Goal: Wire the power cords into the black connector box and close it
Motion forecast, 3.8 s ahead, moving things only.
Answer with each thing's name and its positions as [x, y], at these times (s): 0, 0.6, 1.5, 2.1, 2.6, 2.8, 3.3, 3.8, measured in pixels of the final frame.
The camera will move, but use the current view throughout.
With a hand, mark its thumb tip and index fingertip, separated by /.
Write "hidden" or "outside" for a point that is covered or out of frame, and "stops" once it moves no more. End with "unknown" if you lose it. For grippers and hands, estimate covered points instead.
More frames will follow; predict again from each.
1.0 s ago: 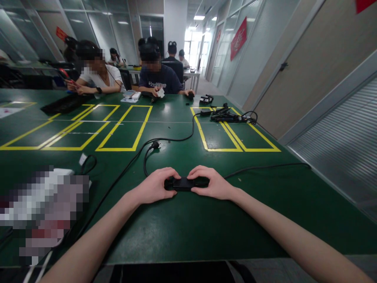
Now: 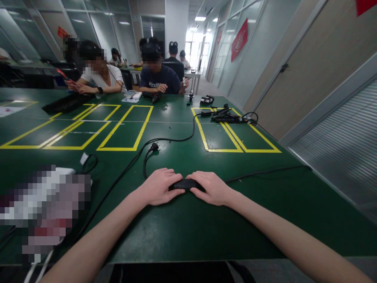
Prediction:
black connector box base: [185, 187] [188, 186] [187, 184] [194, 175] [251, 138] [253, 145] stops
black connector box lid: [185, 182] [188, 181] [187, 180] [194, 171] [251, 134] [253, 142] stops
black power cord with plug: [145, 161] [146, 161] [145, 160] [148, 155] [237, 124] [239, 130] [235, 130] [236, 130]
long thin black cord: [268, 171] [270, 170] [269, 169] [273, 168] [301, 172] [307, 176] stops
left hand: [185, 190]/[178, 187] [189, 191]/[189, 176] [187, 187]/[183, 183] [184, 180]/[187, 166] [186, 189]/[194, 170] [184, 188]/[192, 173] [185, 189]/[192, 176] [185, 189]/[192, 177]
right hand: [189, 189]/[187, 182] [191, 186]/[184, 178] [192, 185]/[186, 179] [194, 180]/[186, 165] [247, 137]/[250, 129] [248, 144]/[251, 139] [246, 146]/[251, 142] [248, 147]/[253, 142]

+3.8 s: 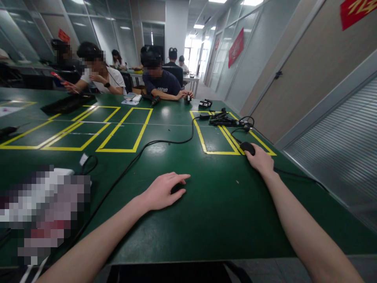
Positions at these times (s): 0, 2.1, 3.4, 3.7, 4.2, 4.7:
black connector box base: [247, 149] [245, 155] [189, 206] [186, 198] [185, 191] [185, 191]
black connector box lid: [247, 146] [242, 149] [186, 172] [185, 173] [183, 167] [183, 167]
small green circuit board: hidden [249, 152] [185, 188] [185, 185] [183, 179] [183, 179]
black power cord with plug: [233, 134] [234, 136] [146, 163] [146, 161] stops
long thin black cord: [300, 175] [299, 174] [263, 167] stops
left hand: [183, 191]/[191, 178] [184, 191]/[189, 187] [185, 200]/[187, 177] [182, 190]/[183, 183] [173, 179]/[178, 176] [173, 178]/[178, 174]
right hand: [245, 150]/[249, 145] [243, 153]/[246, 149] [188, 190]/[183, 179] [188, 193]/[184, 181] [188, 185]/[184, 176] [189, 183]/[183, 172]

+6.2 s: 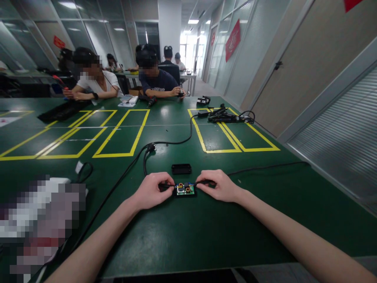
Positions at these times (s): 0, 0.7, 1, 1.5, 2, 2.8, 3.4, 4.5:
black connector box base: [186, 195] [186, 194] [186, 195] [185, 195] [185, 196] [185, 196] [185, 196] [183, 186]
left hand: [171, 188]/[172, 190] [171, 190]/[172, 193] [171, 190]/[173, 192] [171, 191]/[173, 193] [172, 190]/[169, 196] [171, 191]/[169, 196] [173, 192]/[170, 197] [178, 189]/[179, 175]
right hand: [197, 185]/[197, 187] [196, 187]/[197, 188] [196, 187]/[196, 188] [196, 188]/[197, 189] [196, 189]/[193, 189] [196, 188]/[198, 193] [195, 194]/[199, 194] [191, 173]/[189, 167]

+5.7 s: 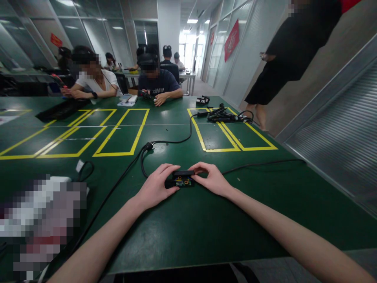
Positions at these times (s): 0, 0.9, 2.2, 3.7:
black connector box base: [184, 185] [185, 182] [188, 183] [193, 185]
black connector box lid: [184, 172] [185, 175] [188, 179] [193, 179]
left hand: [175, 187]/[182, 168] [178, 181]/[183, 173] [182, 187]/[188, 175] [183, 184]/[192, 174]
right hand: [191, 176]/[189, 173] [191, 184]/[188, 176] [188, 184]/[184, 179] [193, 192]/[192, 181]

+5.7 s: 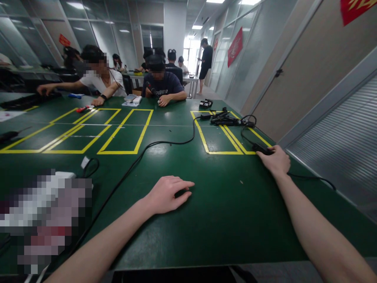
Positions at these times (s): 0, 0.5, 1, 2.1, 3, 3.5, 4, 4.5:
black connector box base: hidden [260, 153] [260, 153] [257, 153] [243, 153] [235, 154] [188, 216] [193, 207]
black connector box lid: hidden [263, 146] [264, 147] [259, 147] [246, 148] [239, 148] hidden hidden
small green circuit board: hidden [260, 151] [259, 150] [257, 150] [246, 151] [240, 152] [186, 202] [189, 195]
black power cord with plug: hidden [243, 135] [243, 135] [242, 135] [238, 137] [235, 138] [159, 162] [142, 167]
long thin black cord: hidden [313, 178] [314, 178] [311, 176] [301, 172] [296, 169] [263, 172] [264, 163]
left hand: [190, 192]/[195, 187] [190, 193]/[195, 189] [190, 194]/[194, 192] [190, 194]/[194, 192] [191, 195]/[194, 193] [190, 195]/[193, 194] [193, 211]/[188, 193] [188, 211]/[186, 191]

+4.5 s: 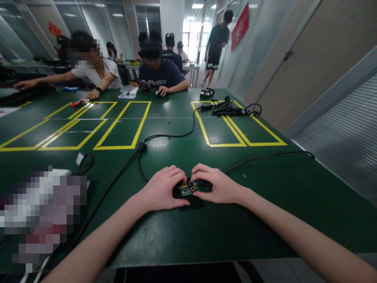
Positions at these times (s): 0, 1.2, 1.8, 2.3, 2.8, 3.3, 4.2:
black connector box base: [192, 203] [189, 204] [188, 201] [188, 193] stops
small green circuit board: [188, 189] [186, 187] [186, 185] [184, 178] [186, 177] [186, 177] [190, 190]
left hand: [188, 206]/[186, 185] [186, 204]/[187, 171] [184, 192]/[186, 183] [171, 182]/[173, 181] [172, 177]/[175, 177] [172, 179]/[173, 180] [174, 192]/[173, 192]
right hand: [193, 194]/[189, 185] [192, 191]/[189, 185] [192, 191]/[186, 182] [191, 182]/[185, 174] [193, 182]/[184, 172] [198, 179]/[190, 171] [203, 185]/[206, 189]

